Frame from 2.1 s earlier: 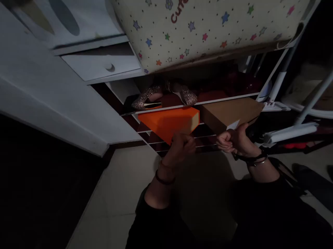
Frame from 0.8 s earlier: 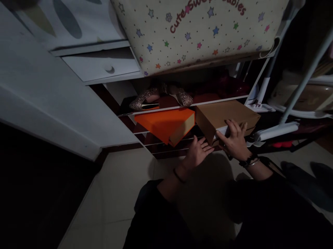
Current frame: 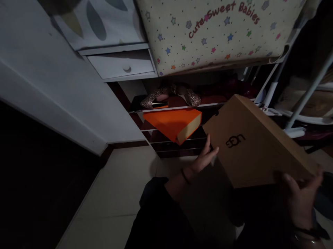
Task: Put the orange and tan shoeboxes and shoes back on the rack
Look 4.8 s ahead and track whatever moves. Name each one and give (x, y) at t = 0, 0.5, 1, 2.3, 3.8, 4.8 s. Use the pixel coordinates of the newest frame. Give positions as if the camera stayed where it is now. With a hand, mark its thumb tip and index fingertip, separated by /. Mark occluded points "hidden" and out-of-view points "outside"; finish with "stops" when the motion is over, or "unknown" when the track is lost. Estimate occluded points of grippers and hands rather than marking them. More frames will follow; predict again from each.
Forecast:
tan UGG shoebox: (255, 145) (237, 136) (236, 129) (220, 121) (223, 116) (222, 118)
orange shoebox: (174, 124) (174, 124) (174, 124) (174, 124) (174, 124) (167, 124)
left hand: (219, 146)/(210, 133) (217, 146)/(209, 131) (214, 141)/(210, 132) (199, 136)/(197, 130) (194, 139)/(191, 133) unknown
right hand: (277, 173)/(313, 160) (263, 154)/(259, 151) (261, 139)/(253, 137) unknown

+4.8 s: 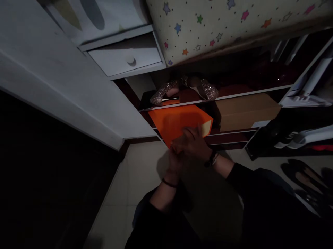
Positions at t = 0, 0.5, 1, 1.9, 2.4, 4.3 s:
orange shoebox: (180, 124) (176, 159) (193, 146) (196, 129) (192, 118) (199, 110)
right hand: (181, 147)/(169, 141) (200, 188)/(201, 162) (219, 156)/(226, 140) (211, 150)/(219, 136) (203, 138)/(214, 123) (207, 92)/(204, 77)

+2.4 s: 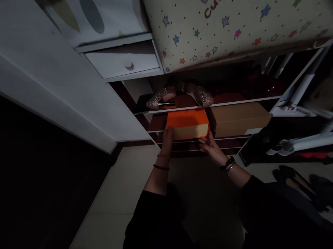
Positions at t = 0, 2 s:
orange shoebox: (187, 124) (194, 117)
left hand: (169, 124)/(174, 127) (167, 97)/(152, 99)
right hand: (198, 144)/(209, 129) (202, 99)/(200, 84)

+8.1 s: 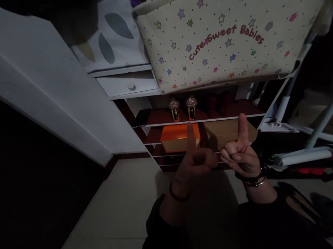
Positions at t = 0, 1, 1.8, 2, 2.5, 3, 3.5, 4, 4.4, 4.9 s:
tan UGG shoebox: (228, 133) (228, 133) (228, 133) (232, 130) (240, 128) (239, 131) (238, 132) (232, 136) stops
orange shoebox: (180, 138) (180, 138) (180, 138) (180, 138) (180, 138) (179, 137) (166, 140) stops
dark red shoe: (226, 102) (226, 102) (226, 102) (226, 102) (226, 102) (226, 102) (226, 102) (226, 102) (242, 103) (241, 106)
left hand: (211, 167)/(199, 124) (211, 148)/(206, 153) (215, 156)/(207, 151) (215, 153)/(208, 147) (225, 158)/(220, 152) (195, 150)/(194, 150) (177, 154)/(175, 153) (177, 158)/(182, 155) (188, 158)/(186, 156) (185, 157)/(184, 156)
right hand: (232, 155)/(238, 114) (235, 136)/(237, 146) (258, 136)/(258, 136) (251, 138)/(255, 129) (238, 148)/(238, 133) (228, 156)/(232, 144) (229, 153)/(226, 143) (222, 127)/(215, 111) (233, 114)/(239, 96) (196, 123)/(186, 112)

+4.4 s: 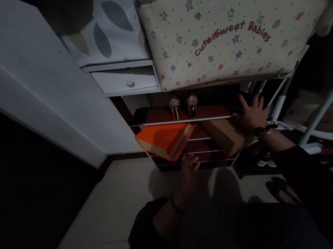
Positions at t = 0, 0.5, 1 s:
glittery high-heeled shoe: (193, 104) (193, 104) (207, 101)
right hand: (233, 114)/(240, 95) (198, 122)/(188, 111) (191, 117)/(193, 108)

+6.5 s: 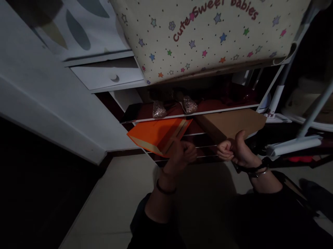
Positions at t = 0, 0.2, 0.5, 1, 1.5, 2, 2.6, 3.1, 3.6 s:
tan UGG shoebox: (232, 125) (232, 125) (232, 125) (230, 128) (230, 130) (230, 142) (248, 164) (231, 148) (220, 129)
left hand: (171, 133)/(184, 155) (174, 135)/(185, 155) (177, 134)/(187, 156) (207, 140)/(209, 146) (205, 143)/(212, 149) (200, 149)/(211, 151) (212, 161)/(201, 145) (203, 152)/(202, 143) (199, 143)/(195, 135)
right hand: (243, 128)/(233, 153) (240, 130)/(232, 153) (242, 130)/(233, 153) (263, 124)/(257, 123) (229, 152)/(230, 133) (229, 173)/(222, 168) (283, 195)/(280, 181) (248, 172)/(245, 164) (236, 148)/(242, 140)

